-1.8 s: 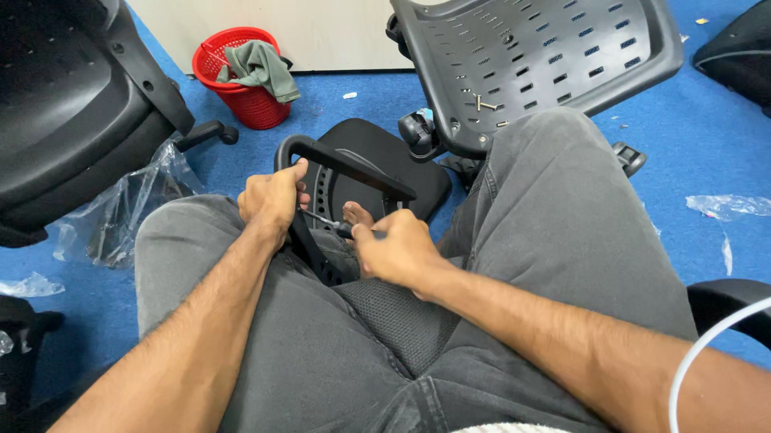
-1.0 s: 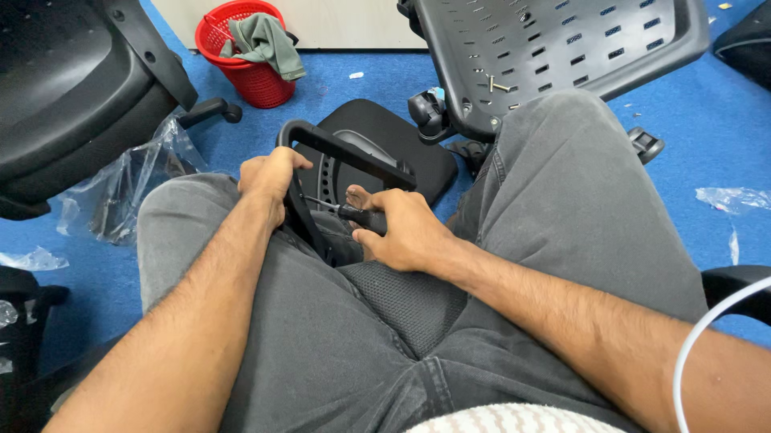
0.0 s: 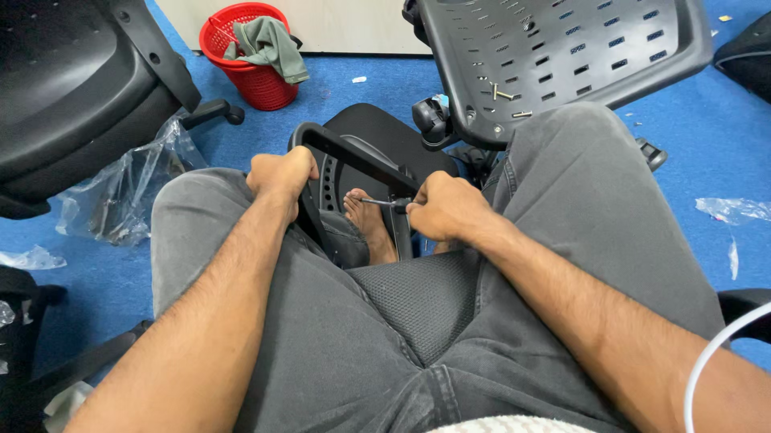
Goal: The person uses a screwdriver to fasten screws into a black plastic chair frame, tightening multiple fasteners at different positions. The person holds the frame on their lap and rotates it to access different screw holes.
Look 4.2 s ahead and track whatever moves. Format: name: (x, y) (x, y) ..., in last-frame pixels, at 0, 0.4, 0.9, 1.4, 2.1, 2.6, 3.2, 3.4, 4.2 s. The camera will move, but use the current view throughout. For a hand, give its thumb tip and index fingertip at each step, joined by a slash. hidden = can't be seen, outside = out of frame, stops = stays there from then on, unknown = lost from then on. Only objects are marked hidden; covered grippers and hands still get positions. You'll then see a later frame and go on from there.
black plastic chair armrest frame: (337, 180) (364, 167) (372, 166) (362, 172) (335, 169) (272, 142) (276, 133) (280, 131) (304, 141)
black-handled screwdriver: (402, 206) (489, 95) (563, 84) (530, 83) (518, 75) (443, 86) (438, 91) (428, 105) (389, 191)
left hand: (309, 171)/(299, 176) (334, 159)/(326, 164) (353, 153)/(351, 158) (345, 159)/(347, 164) (303, 138)/(295, 141) (196, 138)/(203, 144) (160, 149)/(170, 143) (167, 149)/(173, 141) (245, 147)/(251, 155)
right hand: (410, 204)/(421, 209) (481, 109)/(490, 126) (535, 97)/(544, 99) (515, 96)/(527, 100) (495, 81)/(503, 90) (419, 95)/(431, 110) (414, 111)/(430, 124) (406, 123)/(421, 135) (361, 176)/(358, 204)

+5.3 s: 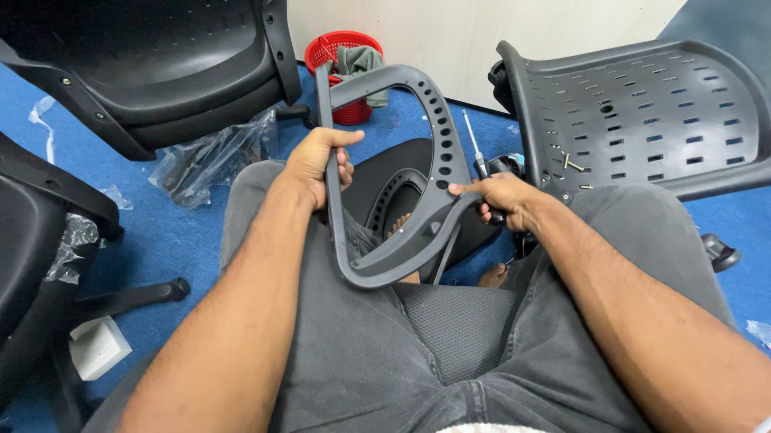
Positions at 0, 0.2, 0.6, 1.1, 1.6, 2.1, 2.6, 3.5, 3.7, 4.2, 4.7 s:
black plastic chair armrest frame: (392, 174) (392, 163) (385, 121) (409, 136) (401, 136) (389, 155) (423, 183) (402, 190) (403, 188) (395, 147) (409, 161)
black-handled screwdriver: (482, 168) (486, 149) (482, 184) (538, 119) (535, 129) (533, 140) (592, 142) (580, 108) (563, 94) (445, 117) (418, 118)
left hand: (361, 131)/(339, 142) (376, 150)/(360, 148) (357, 131)/(336, 132) (223, 74)/(323, 87) (291, 68)/(316, 83) (377, 121)/(376, 127) (424, 141)/(416, 152) (397, 163)/(396, 170) (392, 168)/(378, 171) (376, 143)/(374, 126) (392, 161)/(391, 152)
right hand: (451, 191)/(464, 197) (453, 176)/(471, 183) (452, 150)/(459, 175) (504, 160)/(505, 154) (504, 164)/(509, 163) (518, 158)/(532, 168) (576, 155)/(585, 160) (554, 117)/(563, 128) (528, 99)/(532, 111) (411, 130)/(409, 136) (386, 131)/(384, 138)

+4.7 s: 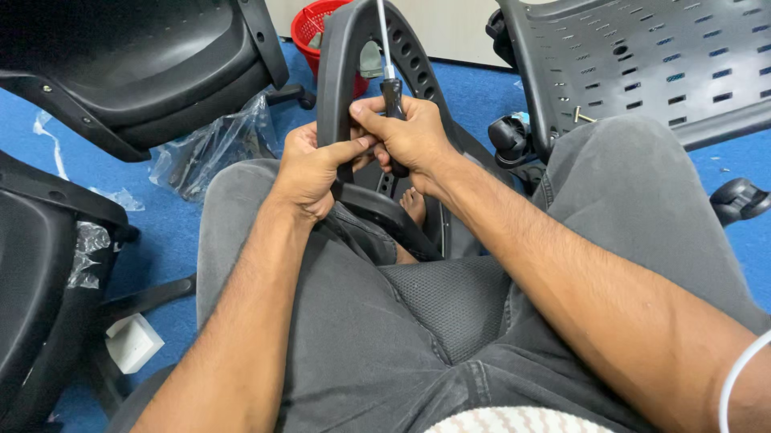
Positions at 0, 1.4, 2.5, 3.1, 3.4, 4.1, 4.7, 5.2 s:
black plastic chair armrest frame: (385, 138) (394, 161) (388, 165) (376, 166) (361, 162) (367, 166) stops
black-handled screwdriver: (392, 90) (427, 127) (421, 139) (419, 151) (412, 137) (421, 123) (428, 127) (431, 130)
left hand: (368, 139)/(366, 130) (383, 148)/(366, 131) (385, 143)/(360, 137) (368, 140)/(348, 141) (348, 131)/(327, 134) (352, 139)/(339, 141) (354, 138)/(340, 136) (354, 138)/(342, 135)
right hand: (358, 108)/(358, 115) (390, 143)/(387, 142) (388, 140)/(396, 152) (398, 145)/(407, 161) (424, 151)/(428, 140) (445, 111)/(449, 106) (458, 111)/(458, 120) (461, 112)/(460, 119)

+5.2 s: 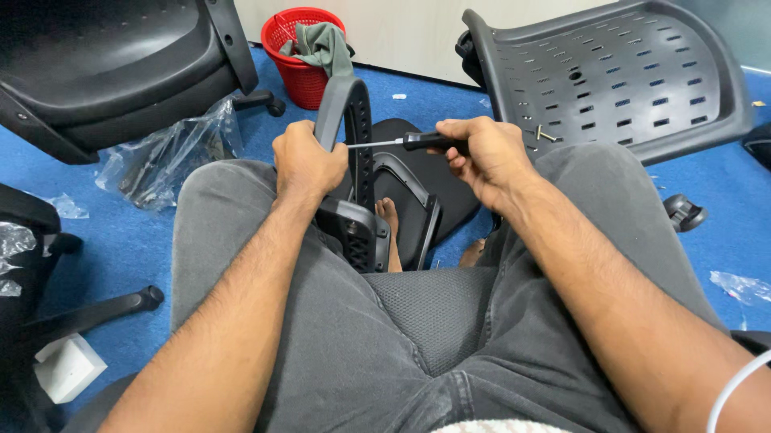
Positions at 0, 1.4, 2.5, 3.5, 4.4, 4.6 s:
black plastic chair armrest frame: (349, 174) (348, 151) (348, 150) (349, 155) (351, 169) (350, 169)
black-handled screwdriver: (414, 141) (410, 121) (413, 122) (412, 129) (409, 141) (401, 151)
small metal screw: hidden (326, 117) (329, 119) (330, 123) (333, 136) (329, 137)
left hand: (337, 145)/(324, 143) (320, 123)/(321, 124) (323, 124)/(322, 128) (324, 131)/(324, 133) (330, 141)/(330, 140) (328, 141)/(328, 140)
right hand: (444, 125)/(443, 132) (448, 107)/(442, 108) (451, 108)/(444, 112) (440, 151)/(435, 132) (439, 139)/(449, 148) (435, 133)/(449, 174)

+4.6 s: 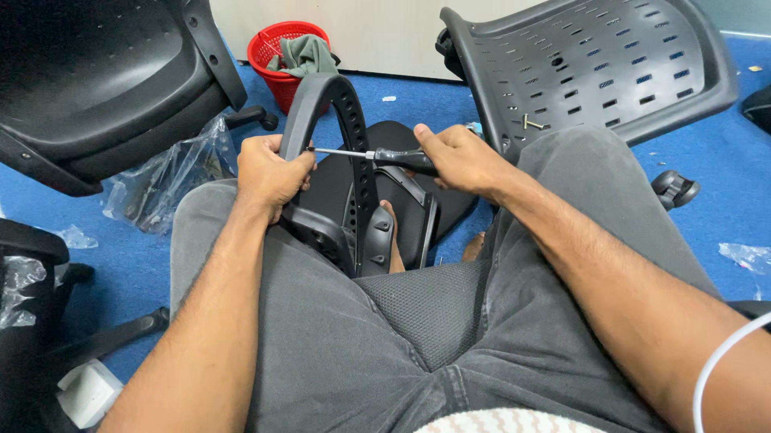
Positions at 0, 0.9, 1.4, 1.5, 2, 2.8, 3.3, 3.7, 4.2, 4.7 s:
black-handled screwdriver: (383, 156) (382, 168) (386, 160) (386, 154) (387, 150) (391, 173) (394, 176) (386, 174) (391, 172) (394, 167)
left hand: (311, 153)/(311, 152) (311, 159)/(312, 155) (314, 160)/(313, 155) (313, 157)/(313, 154) (316, 158)/(315, 153) (320, 166)/(319, 160) (323, 167)/(321, 161) (321, 166)/(318, 161) (321, 172)/(319, 167) (325, 172)/(320, 166)
right hand: (414, 135)/(433, 174) (396, 158)/(407, 182) (405, 157)/(414, 160) (413, 169)/(424, 156) (406, 160)/(418, 147) (406, 167)/(408, 183) (406, 171)/(410, 181) (397, 178)/(400, 182) (401, 177)/(406, 181) (410, 167)/(407, 167)

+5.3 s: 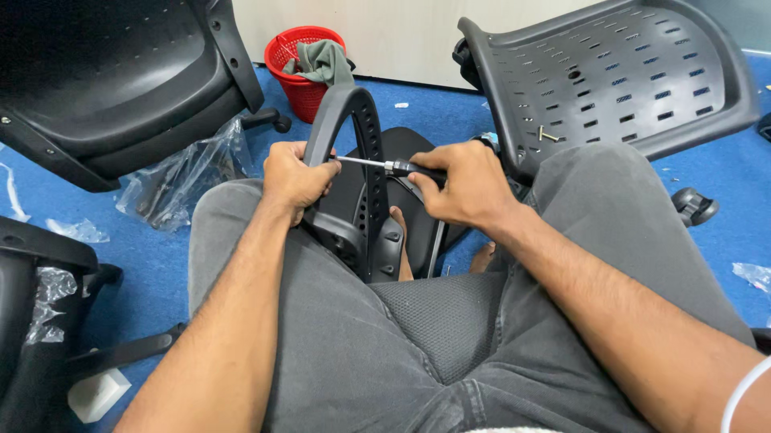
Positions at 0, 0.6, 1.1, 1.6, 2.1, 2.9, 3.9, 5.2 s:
black-handled screwdriver: (402, 168) (403, 181) (406, 188) (403, 187) (405, 191) (439, 228) (414, 205) (421, 203)
left hand: (337, 165)/(333, 159) (342, 168)/(338, 162) (343, 173)/(340, 165) (344, 173)/(340, 166) (347, 181)/(341, 178) (326, 145)/(312, 143) (354, 137)/(339, 163) (386, 269)/(381, 288)
right hand: (415, 181)/(415, 167) (410, 190)/(414, 188) (411, 187)/(416, 203) (413, 181)/(416, 199) (409, 191)/(419, 213) (442, 228)/(459, 243) (407, 184)/(421, 220) (418, 203)/(432, 226)

